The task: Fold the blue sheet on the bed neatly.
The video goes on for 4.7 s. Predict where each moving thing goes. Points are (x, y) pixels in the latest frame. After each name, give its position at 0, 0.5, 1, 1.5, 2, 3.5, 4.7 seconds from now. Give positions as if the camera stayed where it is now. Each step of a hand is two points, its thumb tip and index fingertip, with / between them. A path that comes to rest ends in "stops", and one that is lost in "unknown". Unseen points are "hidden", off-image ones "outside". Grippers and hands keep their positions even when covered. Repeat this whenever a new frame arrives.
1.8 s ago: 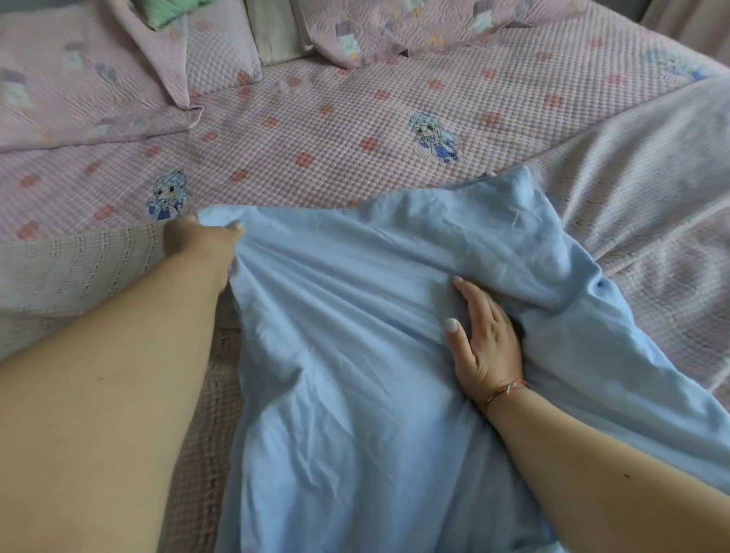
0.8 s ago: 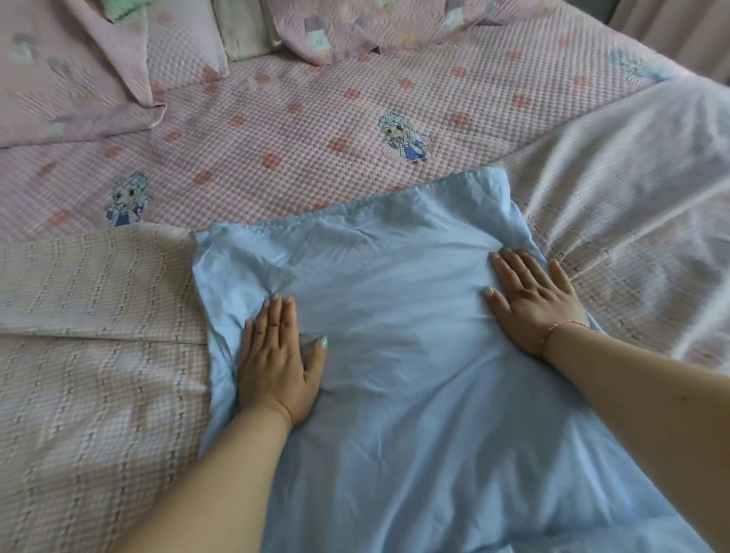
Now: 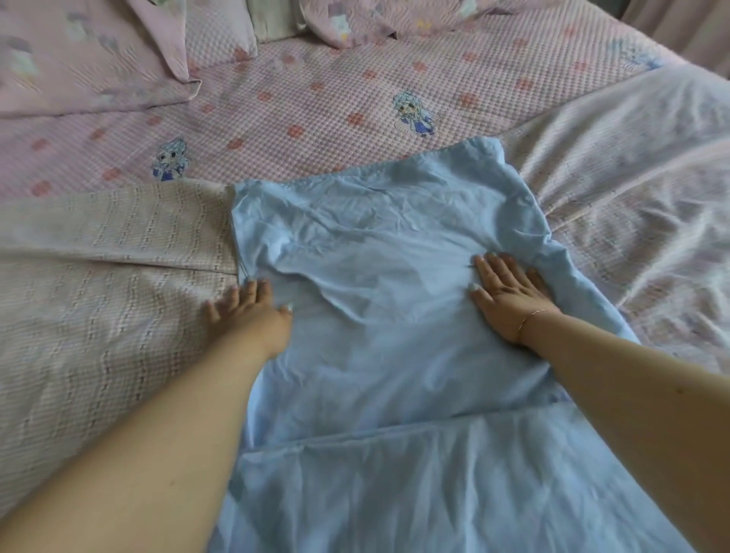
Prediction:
light blue sheet: (411, 382) (413, 387) (409, 387) (427, 395) (436, 411) (455, 459) hidden
left hand: (282, 300)/(254, 281) (210, 320)/(196, 324) (373, 302)/(357, 269) (387, 327)/(364, 303) (402, 436)/(358, 423) outside unknown
right hand: (471, 284)/(476, 254) (483, 304)/(499, 274) (409, 293)/(405, 262) (450, 304)/(458, 281) (502, 416)/(548, 414) outside unknown

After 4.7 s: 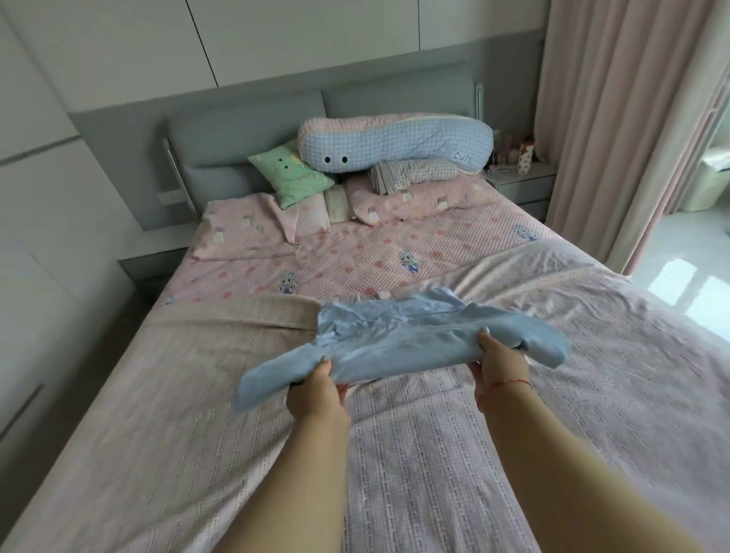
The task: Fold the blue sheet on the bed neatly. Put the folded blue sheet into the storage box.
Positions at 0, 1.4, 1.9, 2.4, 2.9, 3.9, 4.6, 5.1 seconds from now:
light blue sheet: (401, 340) (406, 403) (405, 410) (406, 418) (405, 417) (444, 400) (580, 457) outside
left hand: (331, 358)/(322, 361) (331, 356)/(339, 360) (361, 351)/(363, 354) (385, 391)/(378, 372) (339, 397)/(307, 393) (378, 348)/(369, 358) (530, 342)/(516, 352) outside
right hand: (478, 325)/(492, 323) (471, 346)/(468, 352) (440, 348)/(437, 351) (422, 387)/(427, 369) (461, 381)/(490, 371) (530, 356)/(539, 366) outside unknown

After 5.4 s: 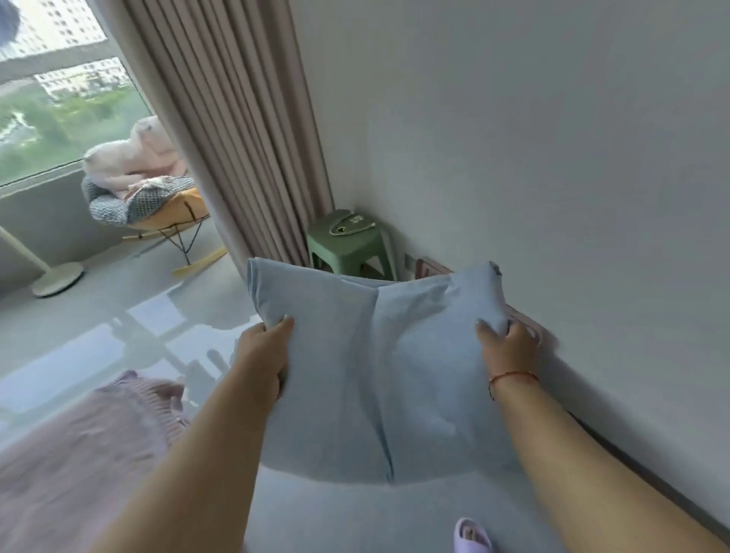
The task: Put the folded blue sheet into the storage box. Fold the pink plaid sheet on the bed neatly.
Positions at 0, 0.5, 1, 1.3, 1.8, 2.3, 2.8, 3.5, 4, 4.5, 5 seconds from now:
light blue sheet: (382, 376) (474, 295) (452, 274) (446, 293) (439, 326) (439, 336) (437, 349) (437, 352) (437, 352) (437, 352) hidden
left hand: (295, 314)/(295, 326) (404, 255)/(405, 257) (418, 243)/(415, 246) (417, 266)/(413, 269) (411, 301)/(407, 303) (417, 318)/(416, 305) (415, 354)/(405, 336) (458, 276)/(450, 287) (420, 178)/(418, 193) (336, 125)/(339, 142) (181, 200)/(194, 222)
right hand: (477, 316)/(487, 329) (557, 292)/(556, 301) (527, 299)/(525, 313) (509, 325)/(507, 336) (493, 356)/(500, 369) (475, 368)/(493, 373) (443, 366)/(464, 373) (481, 279)/(477, 290) (463, 162)/(452, 173) (374, 89)/(366, 104) (219, 150)/(217, 169)

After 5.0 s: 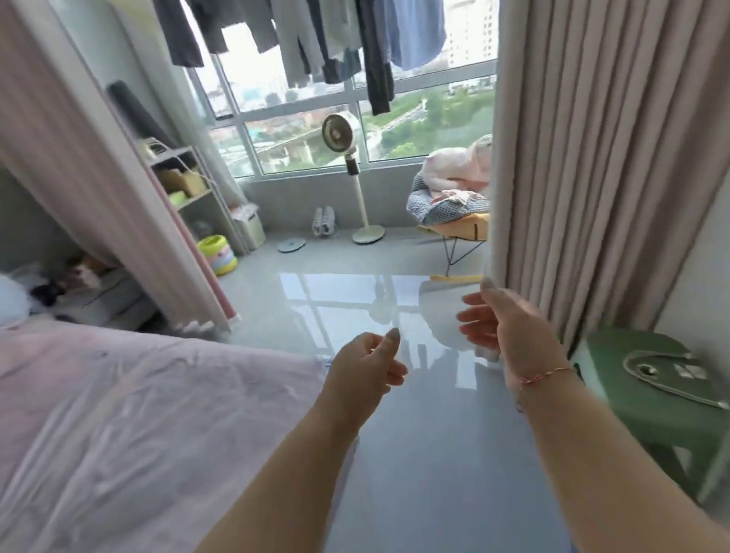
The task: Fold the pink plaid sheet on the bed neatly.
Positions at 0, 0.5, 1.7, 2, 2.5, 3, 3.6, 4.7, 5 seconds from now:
pale pink plaid sheet: (137, 445) (137, 445) (137, 445) (137, 445) (137, 445) (137, 445) outside outside outside
left hand: (395, 330)/(397, 354) outside outside outside outside outside outside outside outside
right hand: (482, 281)/(464, 304) (96, 490)/(74, 533) outside outside outside outside outside outside outside

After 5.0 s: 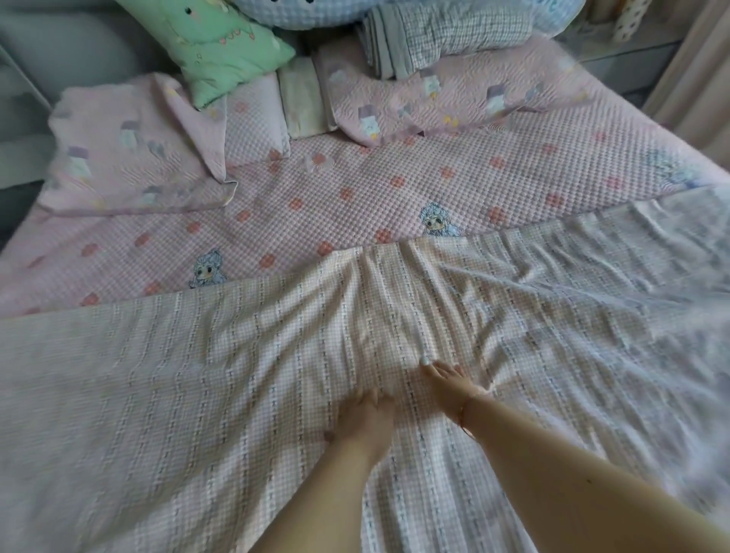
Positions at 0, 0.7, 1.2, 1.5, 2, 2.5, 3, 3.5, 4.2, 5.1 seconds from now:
pale pink plaid sheet: (416, 456) (336, 440) (336, 440) (336, 440) (336, 440) (336, 440) (336, 440) (336, 440) (336, 440) outside
left hand: (387, 392)/(374, 388) outside unknown
right hand: (437, 379)/(429, 356) outside/(355, 539) unknown

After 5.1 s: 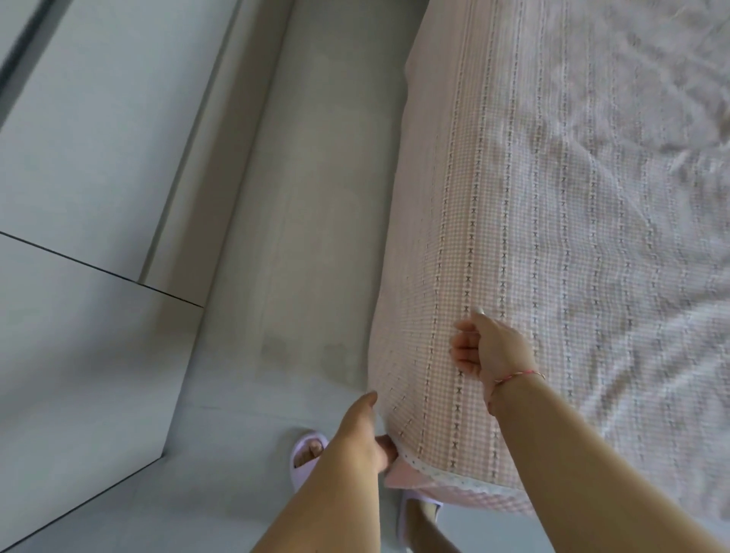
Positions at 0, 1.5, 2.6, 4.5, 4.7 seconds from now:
pale pink plaid sheet: (593, 239) (576, 175) (717, 133) outside outside
left hand: (383, 394)/(389, 419) (192, 221)/(205, 214) (61, 154)/(93, 158) unknown
right hand: (469, 310)/(456, 326) (383, 275)/(374, 303) (300, 192)/(291, 253) outside/(265, 26) unknown

